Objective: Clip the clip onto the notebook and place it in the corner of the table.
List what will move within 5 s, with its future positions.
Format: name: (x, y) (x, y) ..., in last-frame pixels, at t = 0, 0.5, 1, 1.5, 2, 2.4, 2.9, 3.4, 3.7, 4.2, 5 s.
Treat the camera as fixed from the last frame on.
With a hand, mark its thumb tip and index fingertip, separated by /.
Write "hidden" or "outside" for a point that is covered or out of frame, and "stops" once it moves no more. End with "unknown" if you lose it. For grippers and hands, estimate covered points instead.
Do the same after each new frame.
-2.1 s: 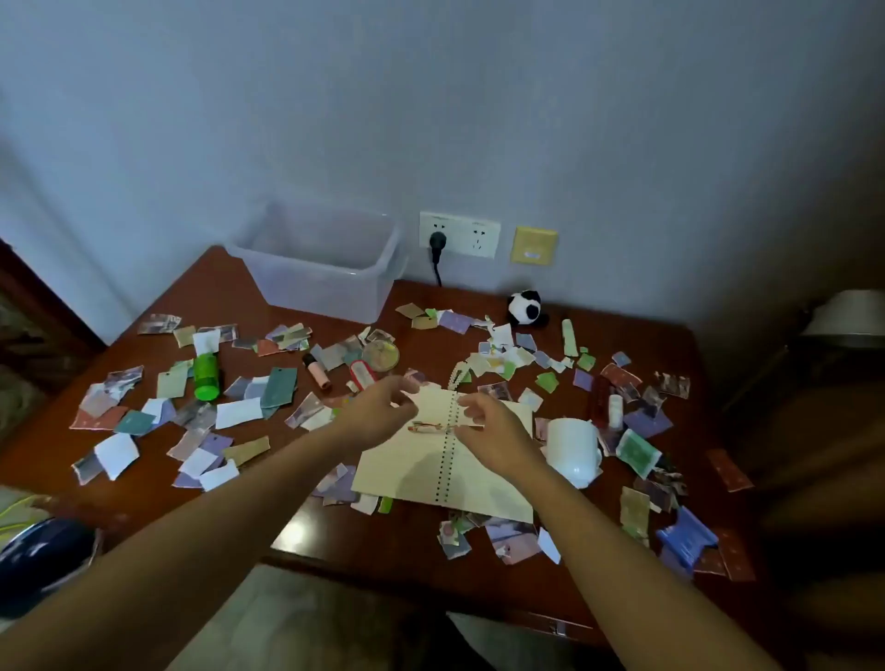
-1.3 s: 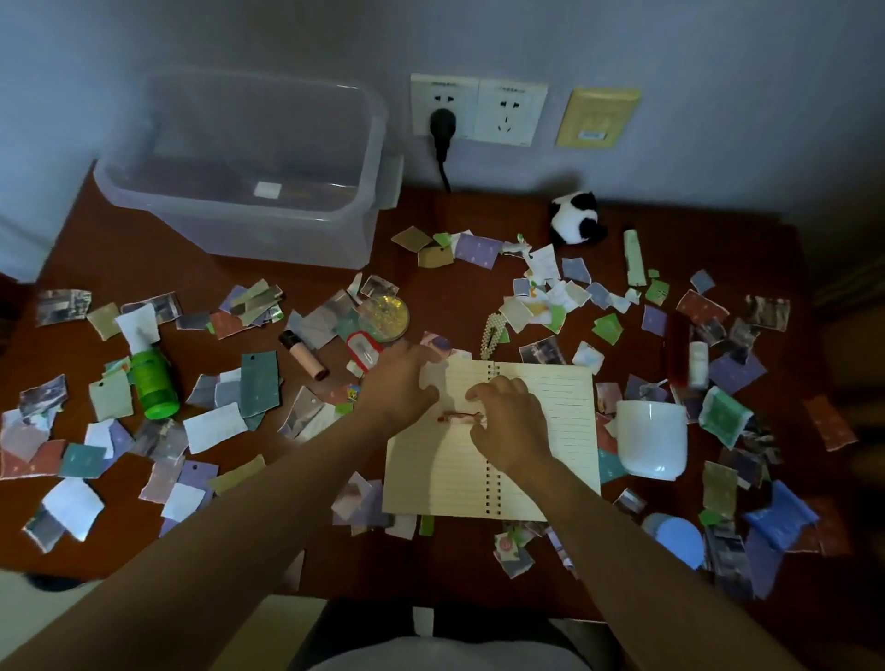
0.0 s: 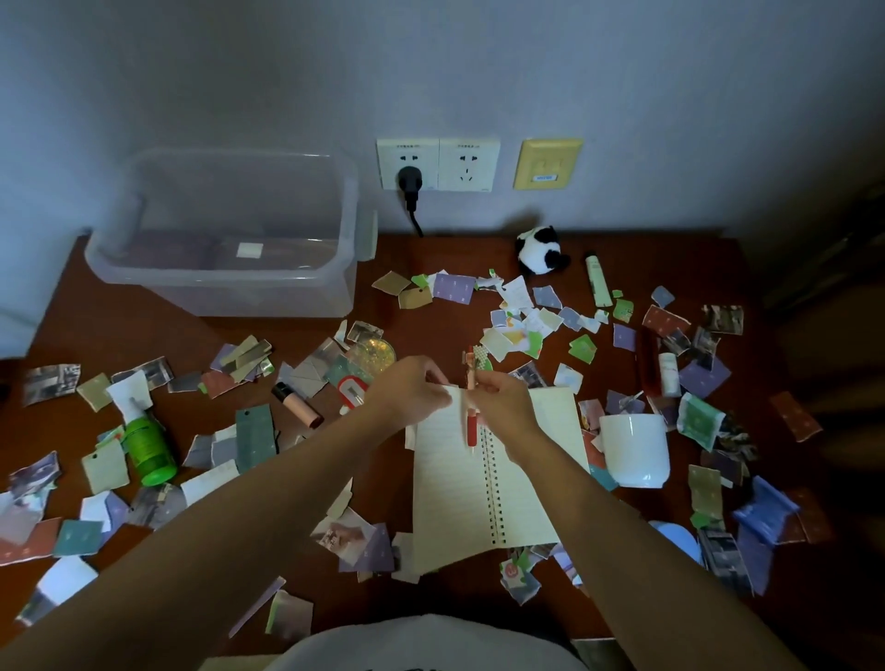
spiral notebook with purple cover: (495, 473) (497, 474) (497, 472) (530, 469) (534, 466) (542, 471) (552, 474) (399, 445) (216, 449) outside outside
red metal clip: (472, 405) (458, 398) (459, 414) (492, 403) (522, 393) (522, 393) (517, 379) (376, 346) (219, 347) (6, 335) (16, 218)
left hand: (448, 395)/(447, 391) (445, 380)/(447, 377) (438, 376)/(439, 360) (491, 362)/(496, 388) (502, 427)/(478, 418) (505, 431)/(489, 435) (477, 393)/(475, 404) (326, 367)/(343, 376) (166, 367)/(193, 381) outside/(12, 369) (23, 268)/(42, 258)
right hand: (469, 393)/(462, 377) (449, 388)/(453, 378) (454, 403)/(466, 383) (520, 378)/(506, 384) (539, 445)/(552, 408) (537, 461)/(549, 423) (557, 420)/(579, 402) (431, 397)/(432, 403) (285, 405)/(284, 391) (112, 385)/(118, 378) (113, 285)/(108, 281)

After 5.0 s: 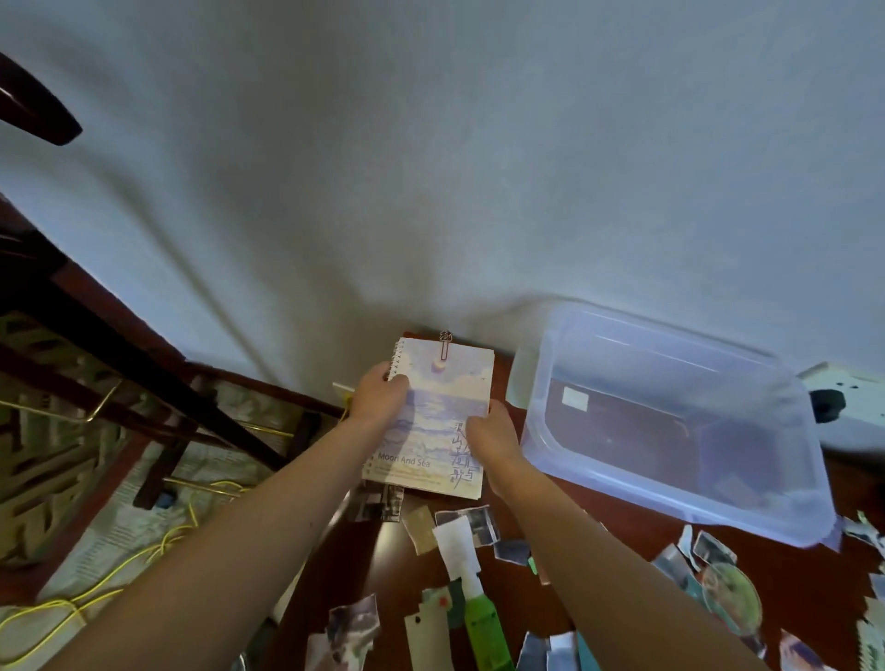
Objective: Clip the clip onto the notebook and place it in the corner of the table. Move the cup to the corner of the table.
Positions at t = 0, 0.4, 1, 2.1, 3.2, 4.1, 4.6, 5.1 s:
red metal clip: (444, 347) (446, 334) (452, 348) (650, 622) hidden hidden hidden hidden
left hand: (400, 380)/(415, 372) (405, 371)/(421, 358) (415, 389)/(416, 373) outside outside outside outside outside
right hand: (464, 414)/(461, 408) (466, 407)/(471, 397) (465, 435)/(468, 410) outside outside outside outside outside

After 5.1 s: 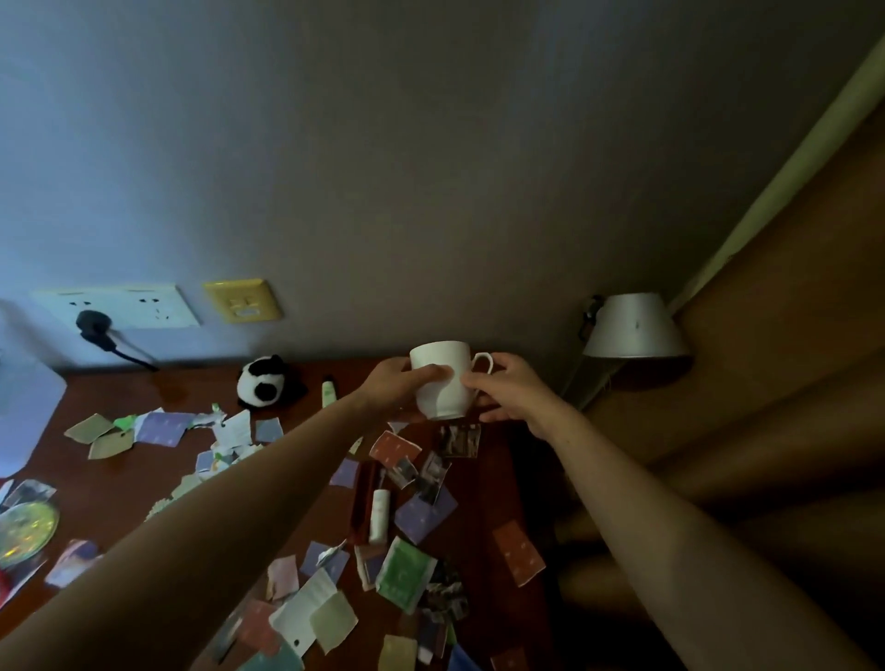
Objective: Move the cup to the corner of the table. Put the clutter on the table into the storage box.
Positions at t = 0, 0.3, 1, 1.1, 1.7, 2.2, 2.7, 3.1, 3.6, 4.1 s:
white mug: (444, 379) (465, 361) stops
round jar with light blue lid: outside outside outside outside outside outside outside outside outside (336, 669)
blue plastic packet: outside outside outside outside outside outside outside outside outside (414, 652)
left hand: (449, 371)/(436, 376) (471, 361)/(459, 349) (473, 374)/(451, 334) (473, 374)/(451, 334) (419, 436)/(412, 404) (372, 570)/(361, 542) outside outside outside (350, 653)/(348, 669)
right hand: (460, 375)/(479, 358) (481, 359)/(499, 340) (481, 376)/(498, 352) (482, 378)/(497, 352) (467, 441)/(477, 423) (422, 558)/(423, 527) outside/(389, 663) outside outside/(426, 667) outside/(392, 644)

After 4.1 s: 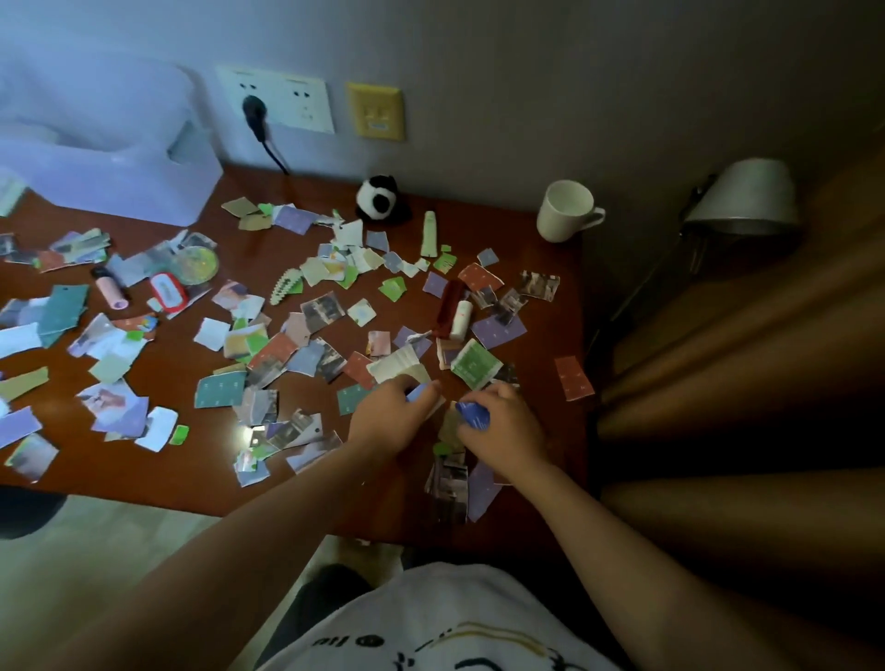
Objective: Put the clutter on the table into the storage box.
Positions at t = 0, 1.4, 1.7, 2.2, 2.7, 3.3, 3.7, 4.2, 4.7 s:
round jar with light blue lid: (420, 394) outside outside outside (119, 171) (131, 189) stops
blue plastic packet: (474, 414) outside outside (84, 101) (155, 179) (159, 190) (164, 196) (170, 203) (170, 203)
left hand: (436, 380)/(428, 398) outside outside outside (107, 179)/(123, 168) (113, 177)/(127, 183) outside outside outside
right hand: (457, 424)/(461, 398) outside outside (38, 104)/(68, 111) (119, 182)/(144, 173) (130, 184)/(151, 185) (34, 120)/(33, 113) outside outside/(4, 280)

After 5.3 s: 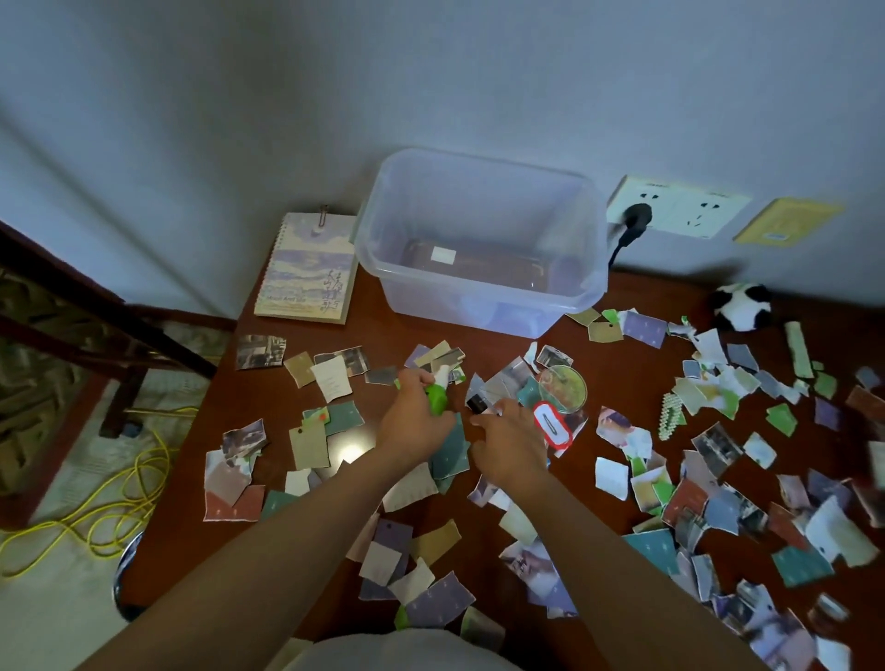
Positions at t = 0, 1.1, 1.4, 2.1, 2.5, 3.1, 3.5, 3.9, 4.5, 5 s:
green spray bottle: (434, 396) (418, 414) (426, 384) (477, 239) (450, 266) (452, 287) (436, 274) (419, 260) stops
pink makeup tube with black cap: (483, 408) (454, 438) (473, 387) (557, 195) (501, 243) (476, 275) (492, 282) stops
left hand: (452, 411)/(433, 379) (434, 432)/(415, 396) (449, 403)/(422, 367) (481, 198)/(477, 200) (467, 248)/(455, 240) (464, 278)/(456, 268) (506, 218)/(517, 203) (561, 330)/(565, 317) (536, 418)/(548, 415) (536, 414)/(553, 420)
right hand: (477, 434)/(469, 413) (466, 457)/(459, 416) (461, 397)/(465, 385) (548, 188)/(541, 214) (495, 252)/(492, 255) (490, 276)/(485, 282) (548, 258)/(527, 252) (598, 340)/(581, 333) (556, 433)/(557, 421) (542, 427)/(549, 427)

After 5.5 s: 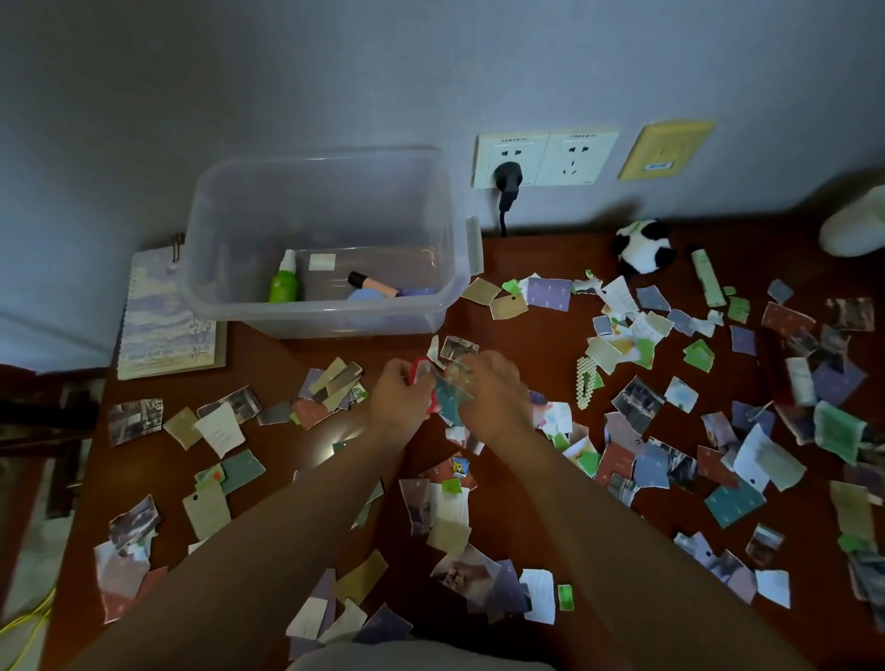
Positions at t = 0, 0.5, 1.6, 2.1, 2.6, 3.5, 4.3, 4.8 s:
red and white flat case: (422, 385) (421, 375) (327, 210) (355, 243) (353, 243) (362, 257) stops
round clear case with gold contents: (463, 376) (465, 385) (372, 218) (387, 236) (386, 256) (429, 345) hidden hidden
left hand: (428, 365)/(422, 374) (426, 370)/(422, 378) (337, 216)/(340, 224) (351, 247)/(358, 242) (345, 246)/(353, 244) (471, 460)/(484, 460) (643, 654)/(653, 641) (665, 519)/(689, 524)
right hand: (467, 401)/(463, 358) (465, 385)/(462, 373) (406, 225)/(371, 179) (392, 227)/(401, 220) (403, 245)/(394, 217) (545, 457)/(531, 429) outside/(722, 640) (755, 538)/(736, 506)

